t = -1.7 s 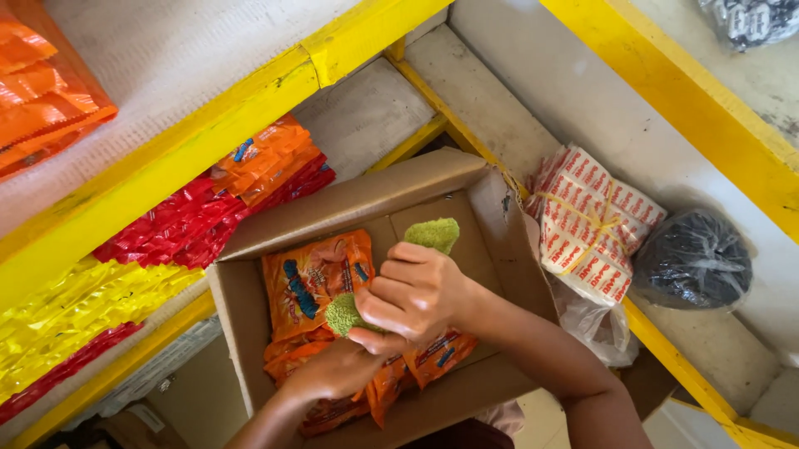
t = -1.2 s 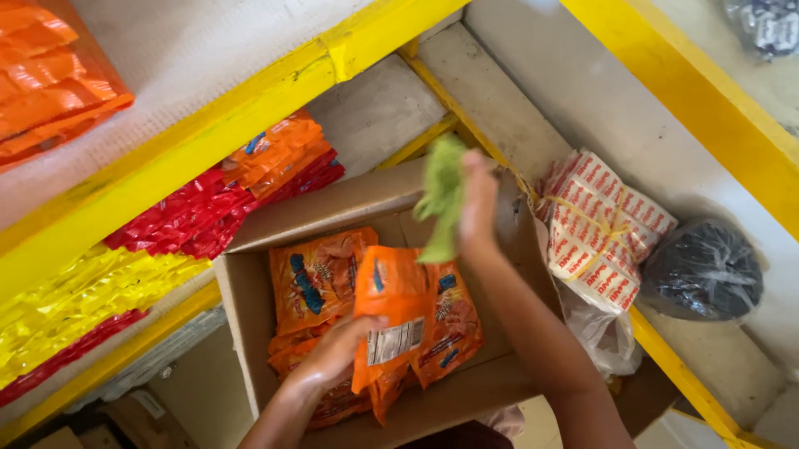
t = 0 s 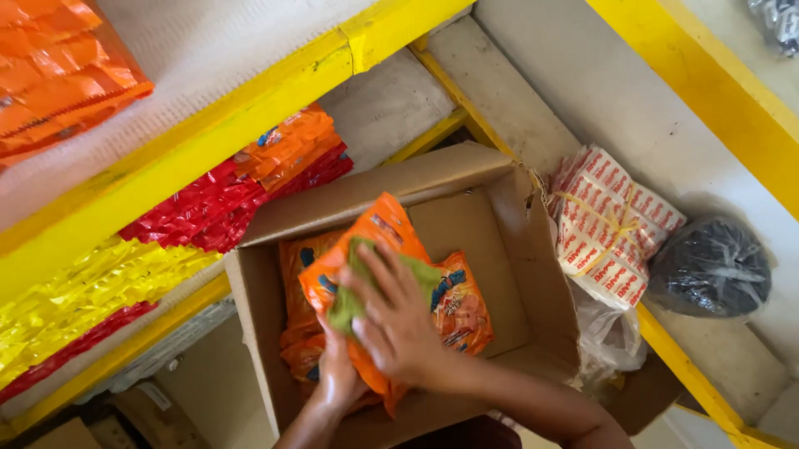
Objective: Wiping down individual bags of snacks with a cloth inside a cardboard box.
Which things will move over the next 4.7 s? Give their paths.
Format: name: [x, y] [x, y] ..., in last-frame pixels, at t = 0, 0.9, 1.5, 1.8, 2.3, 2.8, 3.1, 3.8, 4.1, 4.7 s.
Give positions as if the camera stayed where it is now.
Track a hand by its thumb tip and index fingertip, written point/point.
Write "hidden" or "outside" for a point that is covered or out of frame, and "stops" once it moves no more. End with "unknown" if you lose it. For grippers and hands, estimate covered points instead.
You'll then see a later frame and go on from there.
green cloth: [372, 277] [382, 277] [375, 272] [383, 304] [378, 301] [372, 286] [375, 265] [393, 253] [401, 248] [401, 264]
orange snack bag: [362, 268] [379, 291] [384, 275] [378, 280] [376, 276] [378, 271] [369, 307] [385, 322] [385, 315] [368, 322]
left hand: [325, 322]/[367, 291] [366, 336]/[385, 348] [350, 321]/[383, 306] [316, 308]/[368, 289] [314, 309]/[367, 289] [326, 317]/[367, 293] [328, 316]/[375, 287] [344, 325]/[390, 308] [380, 338]/[385, 303] [394, 333]/[399, 325]
right hand: [355, 319]/[343, 275] [374, 289]/[377, 236] [365, 309]/[367, 258] [370, 345]/[364, 300] [362, 344]/[358, 298] [348, 333]/[342, 288] [369, 286]/[363, 238] [388, 251]/[369, 223] [393, 244]/[391, 233] [366, 286]/[368, 264]

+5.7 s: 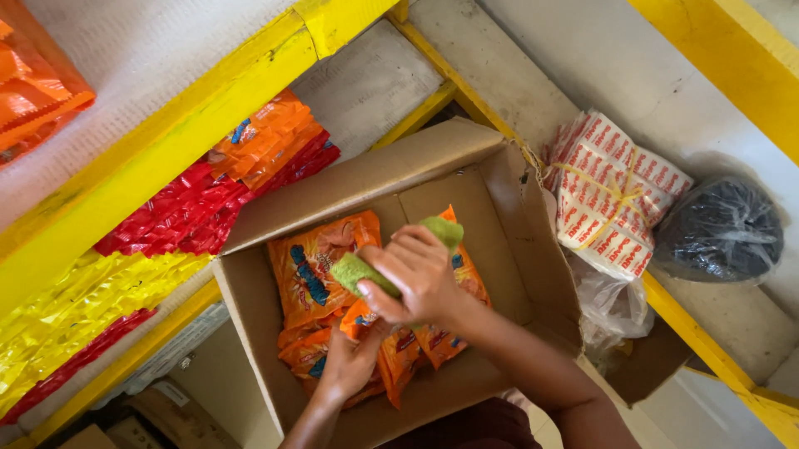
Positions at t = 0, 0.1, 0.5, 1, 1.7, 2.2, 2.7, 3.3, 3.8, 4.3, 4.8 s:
green cloth: [381, 262] [390, 254] [427, 219] [406, 253] [389, 250] [384, 246] [377, 266] [362, 291] [367, 286] [401, 251] [367, 277]
orange snack bag: [365, 314] [372, 309] [393, 299] [402, 326] [399, 319] [393, 312] [373, 310] [390, 351] [379, 328] [397, 317] [364, 323]
left hand: [387, 324]/[394, 307] [389, 322]/[395, 299] [393, 328]/[399, 311] [408, 364]/[398, 287] [400, 347]/[391, 289] [393, 341]/[386, 288] [383, 321]/[396, 305] [391, 343]/[404, 329] [390, 344]/[407, 341] [399, 346]/[399, 289] [373, 328]/[396, 321]
right hand: [363, 280]/[363, 257] [381, 266]/[376, 244] [424, 210]/[421, 196] [383, 267]/[393, 248] [385, 257]/[378, 236] [380, 238]/[371, 214] [361, 269]/[365, 250] [345, 301]/[342, 277] [356, 289]/[351, 266] [381, 243]/[390, 234] [351, 276]/[358, 262]

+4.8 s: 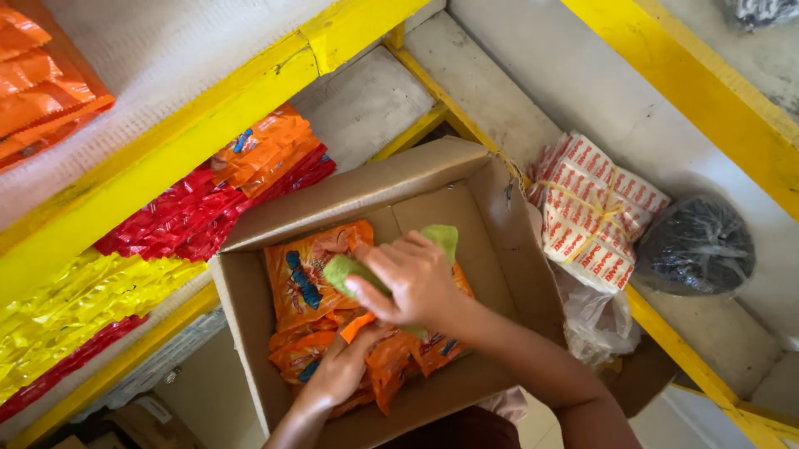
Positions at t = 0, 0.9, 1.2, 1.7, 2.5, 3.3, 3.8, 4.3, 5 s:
green cloth: [368, 274] [428, 234] [427, 228] [418, 233] [385, 245] [365, 255] [356, 256] [361, 243] [375, 237]
orange snack bag: [362, 326] [396, 341] [396, 342] [398, 341] [407, 351] [369, 308] [362, 302] [369, 289] [370, 294]
left hand: [371, 330]/[394, 325] [381, 342]/[397, 334] [376, 340]/[394, 339] [381, 343]/[395, 342] [381, 351]/[381, 359] [331, 283]/[375, 267] [321, 290]/[368, 259] [332, 275]/[382, 248] [331, 289]/[387, 257]
right hand: [353, 272]/[360, 260] [328, 287]/[349, 263] [337, 282]/[347, 260] [327, 286]/[340, 258] [299, 312]/[315, 289] [376, 245]/[357, 210] [359, 268]/[346, 224] [363, 261]/[350, 212] [374, 258]/[372, 210]

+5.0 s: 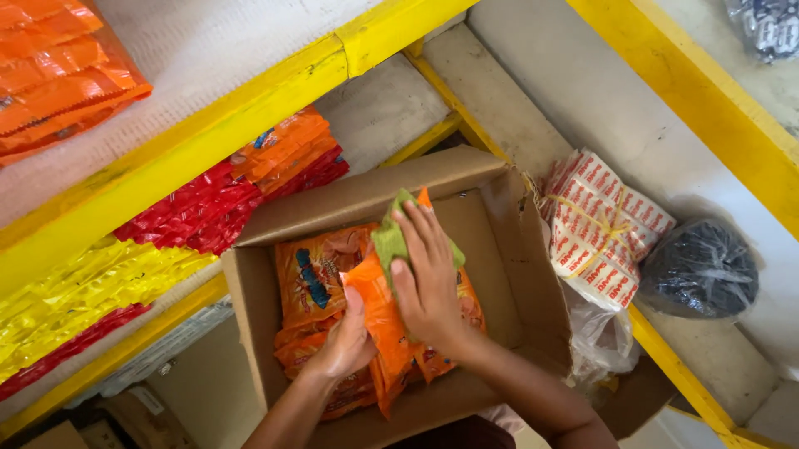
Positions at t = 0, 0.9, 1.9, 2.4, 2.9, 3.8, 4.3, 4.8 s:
green cloth: [397, 241] [429, 230] [415, 239] [387, 260] [399, 253] [428, 243] [404, 263] [399, 269]
orange snack bag: [385, 297] [394, 292] [390, 295] [392, 307] [397, 307] [411, 307] [407, 313] [404, 314]
left hand: [348, 289]/[403, 262] [352, 285]/[386, 246] [376, 323]/[379, 293] [390, 335]/[399, 315] [394, 335]/[401, 331] [409, 330]/[418, 311] [408, 331]/[411, 316] [406, 331]/[392, 310]
right hand: [394, 262]/[396, 214] [431, 235]/[435, 192] [418, 244]/[416, 205] [395, 267]/[377, 238] [406, 256]/[394, 233] [424, 235]/[427, 222] [403, 257]/[398, 254] [399, 268]/[396, 255]

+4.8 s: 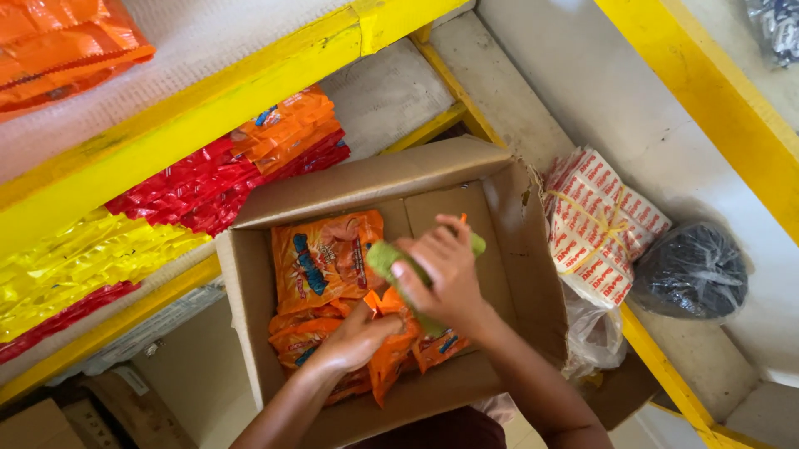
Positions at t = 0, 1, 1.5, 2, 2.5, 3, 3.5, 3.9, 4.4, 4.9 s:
green cloth: [397, 262] [461, 229] [404, 270] [406, 257] [414, 248] [394, 231] [380, 246] [372, 264] [400, 244] [397, 236]
orange snack bag: [399, 307] [426, 300] [405, 317] [404, 312] [401, 308] [370, 274] [366, 250] [358, 234] [386, 279] [374, 281]
left hand: [401, 324]/[387, 303] [413, 354]/[429, 285] [420, 338]/[426, 318] [412, 327]/[423, 294] [402, 321]/[414, 278] [357, 282]/[378, 263] [338, 283]/[375, 262] [307, 280]/[354, 246] [352, 293]/[393, 271] [338, 283]/[380, 263]
right hand: [398, 261]/[394, 248] [466, 200]/[455, 202] [389, 271]/[396, 267] [400, 258]/[402, 248] [416, 237]/[415, 224] [392, 255]/[393, 209] [370, 278]/[370, 233] [351, 313]/[347, 273] [391, 278]/[389, 233] [396, 261]/[401, 214]

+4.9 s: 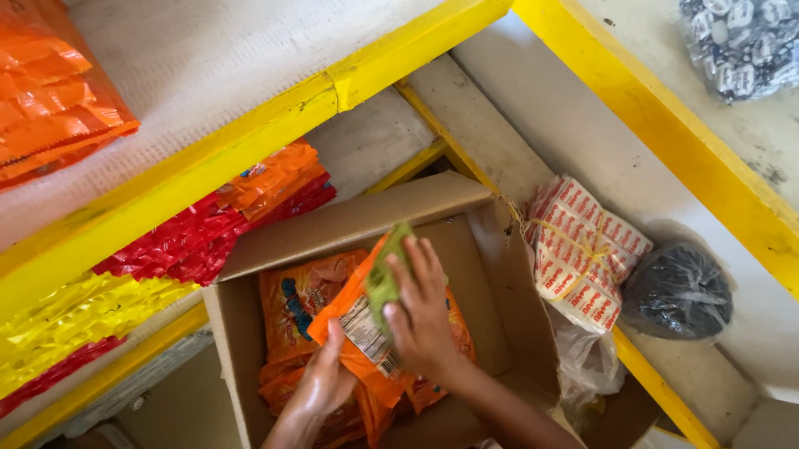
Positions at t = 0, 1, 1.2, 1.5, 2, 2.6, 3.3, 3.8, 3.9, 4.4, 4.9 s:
green cloth: [387, 277] [373, 310] [368, 310] [367, 311] [365, 307] [362, 319] [357, 322] [363, 318] [362, 320] [351, 338] [366, 315]
orange snack bag: [367, 318] [359, 299] [359, 304] [358, 304] [357, 304] [359, 299] stops
left hand: [331, 323]/[373, 299] [317, 324]/[373, 295] [329, 325]/[371, 289] [320, 326]/[372, 300] [319, 325]/[372, 302] [317, 323]/[373, 302] [318, 323]/[370, 302] [323, 323]/[373, 304] [324, 323]/[373, 305] [303, 322]/[358, 303] [314, 332]/[366, 301]
right hand: [387, 301]/[390, 256] [365, 342]/[365, 298] [362, 343]/[356, 300] [357, 353]/[353, 309] [356, 349]/[354, 305] [350, 361]/[344, 320] [345, 368]/[337, 327] [351, 360]/[345, 319] [349, 361]/[341, 319] [326, 398]/[321, 351] [352, 357]/[344, 316]

